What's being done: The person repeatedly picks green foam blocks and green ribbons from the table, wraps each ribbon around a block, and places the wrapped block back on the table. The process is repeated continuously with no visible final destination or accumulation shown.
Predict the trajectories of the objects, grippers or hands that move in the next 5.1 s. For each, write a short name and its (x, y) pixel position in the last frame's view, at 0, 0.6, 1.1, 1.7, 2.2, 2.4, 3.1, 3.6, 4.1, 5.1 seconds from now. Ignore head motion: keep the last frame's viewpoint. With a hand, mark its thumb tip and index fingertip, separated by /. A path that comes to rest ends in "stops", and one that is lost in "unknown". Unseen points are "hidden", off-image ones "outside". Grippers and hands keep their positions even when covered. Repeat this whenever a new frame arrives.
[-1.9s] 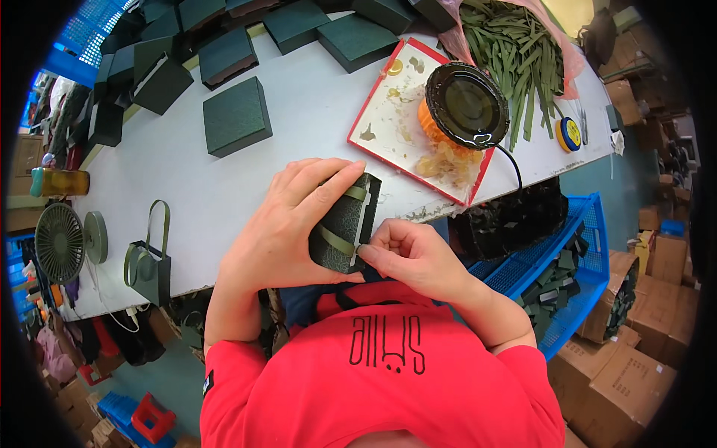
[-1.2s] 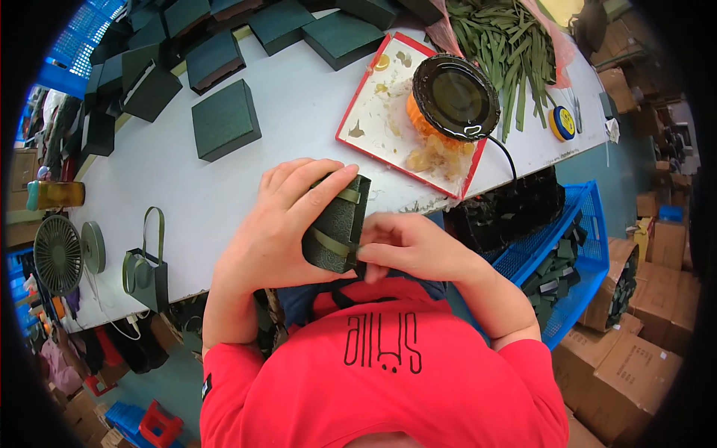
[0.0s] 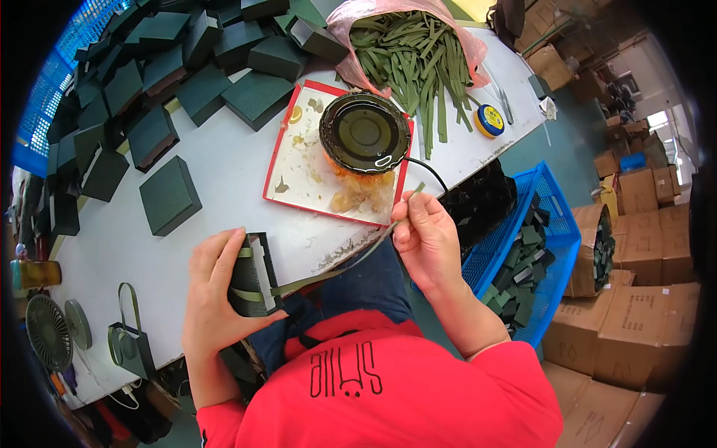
dark green box with ribbon handles: (253, 276) (280, 273) (281, 274) (293, 286) (296, 289) (301, 293) (294, 286) (283, 274) (290, 271) (266, 264)
olive green ribbon: (350, 265) (360, 244) (363, 242) (358, 301) (352, 305) (351, 304) (353, 293) (334, 285) (323, 247) (335, 256)
left hand: (279, 311)/(243, 232) (300, 309)/(276, 229) (300, 310)/(278, 230) (316, 321)/(295, 231) (319, 322)/(303, 234) (317, 322)/(312, 243) (314, 318)/(300, 236) (304, 306)/(283, 222) (303, 295)/(291, 225) (299, 306)/(243, 214)
right hand: (418, 197)/(401, 189) (397, 172)/(391, 179) (397, 167)/(397, 181) (346, 252)/(351, 254) (320, 261)/(333, 264) (318, 263)/(338, 273) (320, 249)/(323, 263) (334, 260)/(342, 259) (307, 284)/(316, 279) (458, 182)/(456, 175)

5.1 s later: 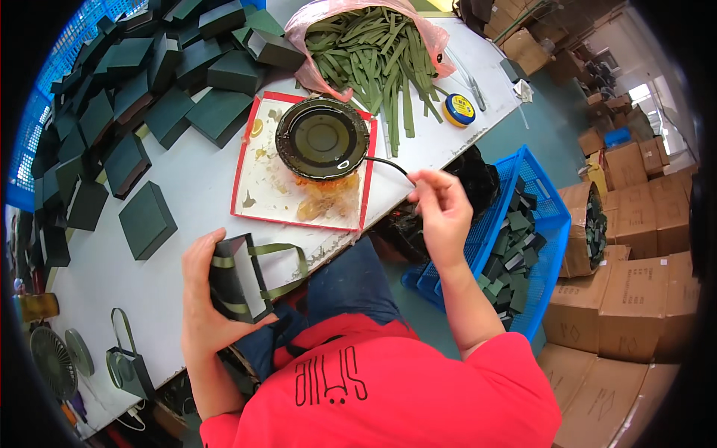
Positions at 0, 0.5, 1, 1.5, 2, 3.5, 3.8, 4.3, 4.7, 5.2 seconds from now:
dark green box with ribbon handles: (237, 280) (223, 291) (224, 303) (236, 313) (241, 307) (213, 310) (247, 331) (156, 356) (125, 388) (125, 388)
olive green ribbon: (304, 265) (292, 260) (301, 264) (290, 262) (289, 259) (291, 267) (302, 272) (223, 274) (120, 313) hidden
slim metal tweezers: (476, 92) (472, 89) (411, 189) (288, 298) (287, 301) (475, 109) stops
left hand: (276, 318)/(210, 234) (271, 320)/(199, 240) (277, 321)/(225, 233) (278, 327)/(244, 240) (278, 327)/(241, 240) (267, 324)/(202, 248) (292, 338)/(254, 263) (214, 348)/(154, 305) (133, 356)/(95, 352) (166, 229)/(139, 199)
right hand: (426, 176)/(423, 169) (470, 92)/(480, 94) (426, 173)/(403, 160) (313, 293)/(300, 280) (310, 301)/(309, 288) (485, 85)/(481, 86) (306, 264)/(301, 249) (289, 282)/(274, 254) (339, 247)/(335, 256) (419, 160)/(417, 152)

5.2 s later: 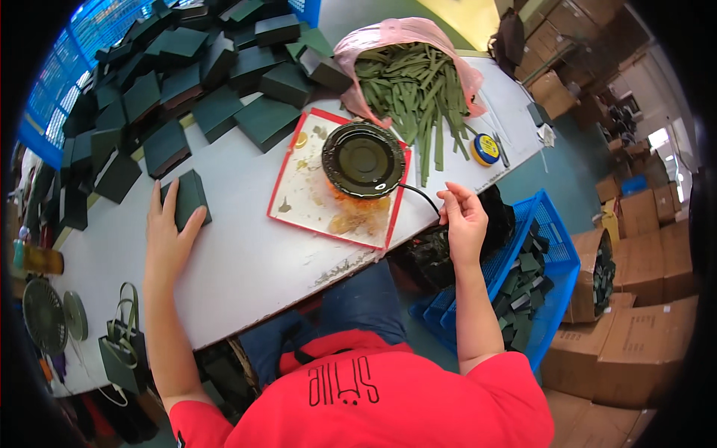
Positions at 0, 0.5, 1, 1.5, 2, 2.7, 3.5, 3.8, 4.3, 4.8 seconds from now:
dark green textured box: (187, 202) (206, 268) (222, 272) (235, 271) (256, 289) (253, 272) (252, 271) (253, 272) (276, 295) (280, 298)
olive green ribbon: hidden hidden (424, 161) (451, 171) (455, 225) (393, 218) (383, 207) (388, 211) (312, 311) (313, 314)
left hand: (197, 217)/(174, 183) (205, 297)/(208, 258) (238, 301)/(200, 241) (249, 301)/(215, 240) (275, 334)/(248, 256) (271, 304)/(248, 239) (269, 302)/(245, 237) (269, 302)/(245, 238) (292, 331)/(278, 246) (296, 333)/(287, 252)
right hand: (445, 193)/(444, 185) (447, 163)/(448, 160) (421, 126)/(431, 134) (454, 156)/(452, 147) (449, 241)/(446, 237) (397, 216)/(387, 221) (385, 195)/(381, 208) (393, 204)/(388, 215) (317, 314)/(325, 319) (306, 318)/(327, 326)

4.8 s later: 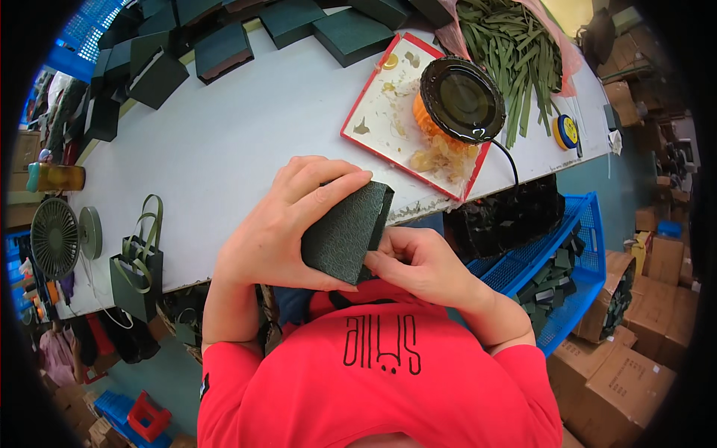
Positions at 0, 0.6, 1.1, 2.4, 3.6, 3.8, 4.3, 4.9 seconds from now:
dark green textured box: (345, 232) (337, 222) (357, 229) (312, 226) (337, 228) (341, 228) (355, 241) (360, 256)
olive green ribbon: (373, 256) (385, 243) hidden (407, 222) (431, 214) (436, 227) (411, 273) (409, 278)
left hand: (349, 276)/(368, 177) (344, 261)/(352, 168) (356, 264)/(371, 176) (326, 268)/(309, 178) unknown
right hand: (365, 260)/(384, 273) (400, 236)/(384, 218) (371, 242)/(389, 243) (498, 182)/(480, 174) (479, 148)/(469, 162) (480, 164)/(470, 178) (401, 226)/(404, 244) (392, 234)/(402, 250)

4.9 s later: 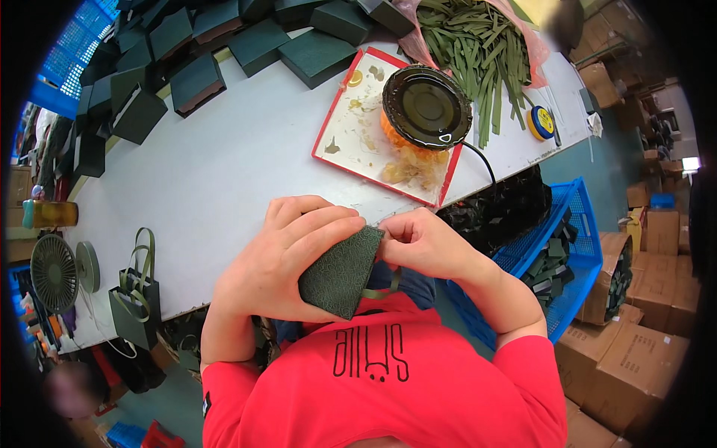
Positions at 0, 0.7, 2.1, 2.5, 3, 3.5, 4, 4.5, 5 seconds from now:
dark green textured box: (339, 272) (340, 266) (259, 209) (271, 208) (270, 210) (280, 212) (316, 235) (329, 245) (313, 231)
olive green ribbon: (392, 288) (376, 279) (259, 188) (268, 191) (265, 193) (263, 213) (294, 233) (314, 246) (295, 234)
olive green ribbon: hidden hidden (483, 124) (476, 144) (455, 156) (459, 170) (374, 224) (359, 259) (382, 254)
left hand: (344, 301)/(359, 221) (341, 300)/(354, 222) (270, 249)/(268, 215) (286, 246)/(285, 192) (286, 245)/(278, 184) (300, 251)/(276, 183) (334, 281)/(325, 192) (341, 283)/(342, 206) (333, 266)/(319, 192)
right hand: (371, 247)/(383, 262) (364, 238)/(374, 252) (489, 93)/(484, 83) (471, 156)/(464, 155) (453, 147)/(452, 159) (461, 175)/(459, 182) (349, 268)/(360, 275) (341, 264)/(356, 276) (395, 226)/(385, 214)

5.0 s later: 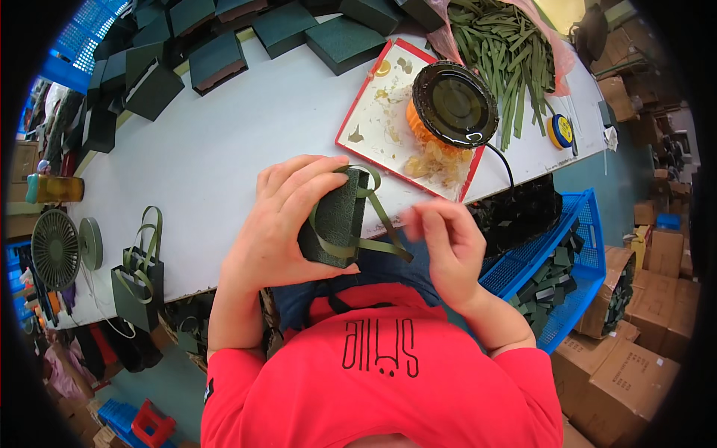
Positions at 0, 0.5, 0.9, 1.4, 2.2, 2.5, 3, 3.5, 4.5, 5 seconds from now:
dark green textured box: (333, 220) (334, 223) (298, 228) (322, 224) (339, 227) (334, 228) (349, 240) (354, 251) (347, 236) (334, 237)
olive green ribbon: (314, 222) (311, 227) (275, 228) (299, 224) (318, 228) (312, 229) (325, 240) (337, 250) (326, 237) (310, 231)
olive green ribbon: (402, 249) (424, 223) (403, 230) (420, 221) (426, 227) (432, 249) (415, 287) (411, 284) (387, 257) (410, 252)
left hand: (349, 257)/(344, 180) (353, 270)/(342, 182) (324, 273)/(300, 193) (338, 268)/(325, 191) (351, 272)/(349, 191) (351, 274)/(345, 190) (361, 291)/(369, 200) (361, 290)/(377, 213) (357, 278)/(365, 201) (350, 287)/(349, 185)
right hand: (417, 221)/(407, 208) (413, 232)/(380, 223) (482, 200)/(464, 187) (484, 170)/(471, 171) (471, 149)/(462, 164) (465, 183)/(458, 193) (391, 220)/(391, 231) (378, 226)/(376, 233) (390, 202)/(377, 211) (514, 198)/(497, 201)

